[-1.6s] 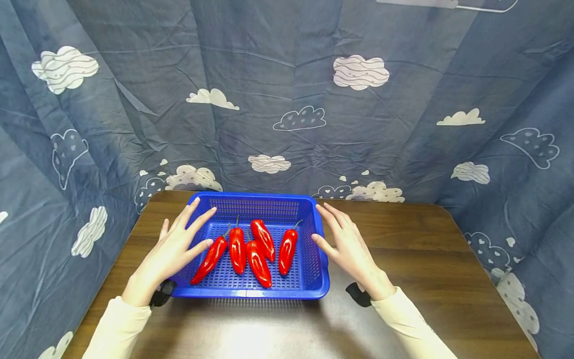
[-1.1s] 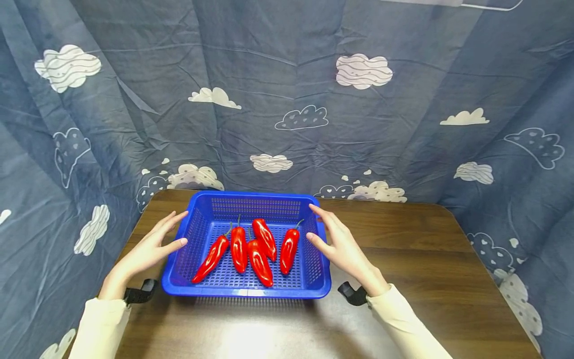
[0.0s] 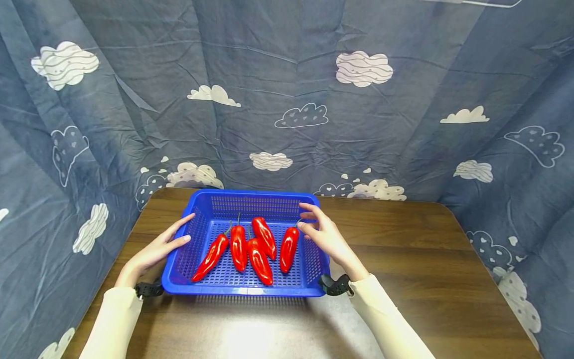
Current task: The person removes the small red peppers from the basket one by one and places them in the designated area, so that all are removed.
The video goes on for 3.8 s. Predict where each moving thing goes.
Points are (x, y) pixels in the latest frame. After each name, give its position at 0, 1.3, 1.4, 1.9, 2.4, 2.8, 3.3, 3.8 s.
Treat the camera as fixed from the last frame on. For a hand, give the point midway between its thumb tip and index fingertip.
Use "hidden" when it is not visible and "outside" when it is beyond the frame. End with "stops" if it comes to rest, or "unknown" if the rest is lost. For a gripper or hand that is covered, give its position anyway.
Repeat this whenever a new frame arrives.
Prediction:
right hand: (307, 214) (296, 221) (296, 222) (292, 226) (285, 228) (283, 230) (285, 234) (284, 237)

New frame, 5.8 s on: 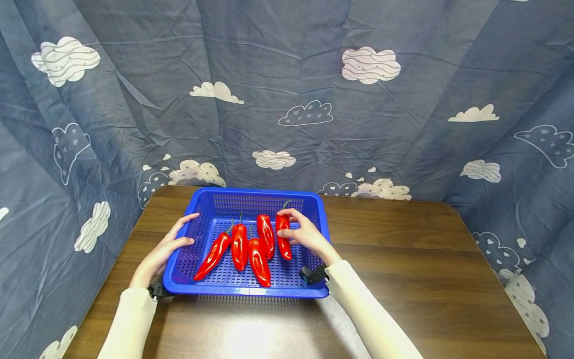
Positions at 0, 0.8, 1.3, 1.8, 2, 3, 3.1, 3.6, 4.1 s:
red chili pepper: (283, 237) (298, 232) (311, 231) (325, 233) (328, 232) (340, 239) (340, 240) (344, 243) (344, 246)
right hand: (286, 223) (301, 217) (316, 216) (330, 217) (334, 217) (346, 225) (347, 226) (350, 230) (351, 233)

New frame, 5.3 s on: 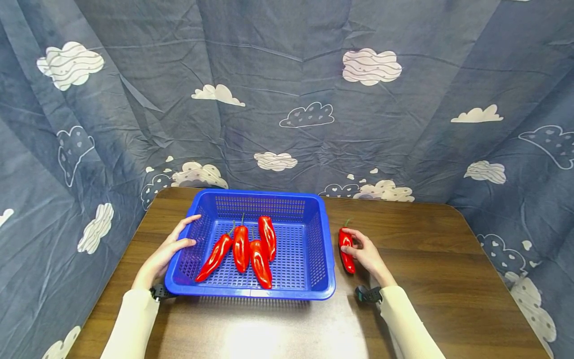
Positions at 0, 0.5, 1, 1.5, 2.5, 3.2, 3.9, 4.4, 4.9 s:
right hand: (350, 237) (352, 237) (352, 237) (356, 234) (353, 223) (345, 220) (333, 216) (322, 213) (310, 211)

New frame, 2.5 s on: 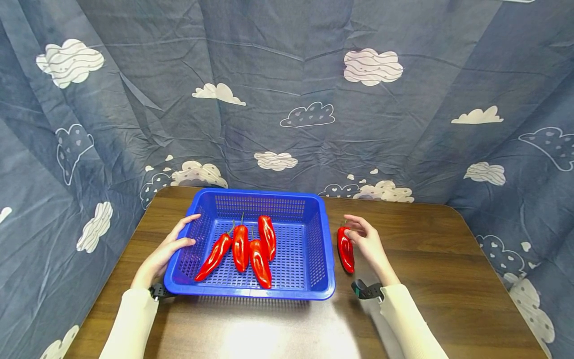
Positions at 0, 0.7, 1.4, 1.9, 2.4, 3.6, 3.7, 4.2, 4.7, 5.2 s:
right hand: (353, 224) (345, 220) (333, 216) (323, 213) (310, 211) (287, 216) (285, 216) (279, 219) (275, 224) (271, 228)

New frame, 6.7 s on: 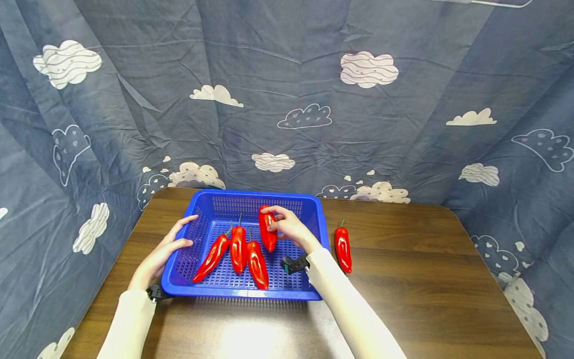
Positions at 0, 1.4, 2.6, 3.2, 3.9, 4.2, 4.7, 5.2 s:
red chili pepper: (268, 229) (291, 226) (308, 227) (321, 228) (332, 230) (336, 232) (342, 237) (348, 241)
right hand: (274, 221) (297, 216) (315, 216) (328, 217) (340, 219) (343, 220) (350, 226) (356, 231)

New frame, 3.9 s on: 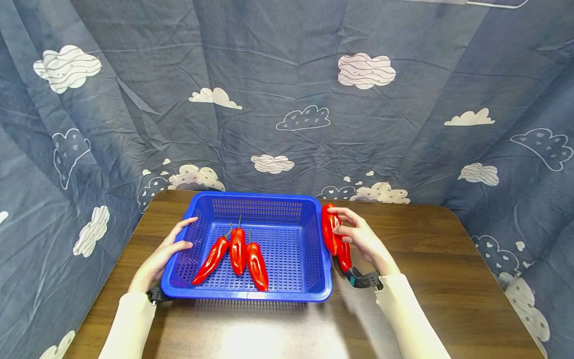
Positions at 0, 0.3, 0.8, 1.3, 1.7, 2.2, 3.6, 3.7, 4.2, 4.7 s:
red chili pepper: (331, 230) (335, 232) (341, 238) (347, 242) (352, 245) (357, 247) (356, 252) stops
right hand: (339, 219) (343, 221) (349, 227) (355, 231) (361, 234) (364, 236) (364, 241) (364, 241) (367, 238) (370, 233)

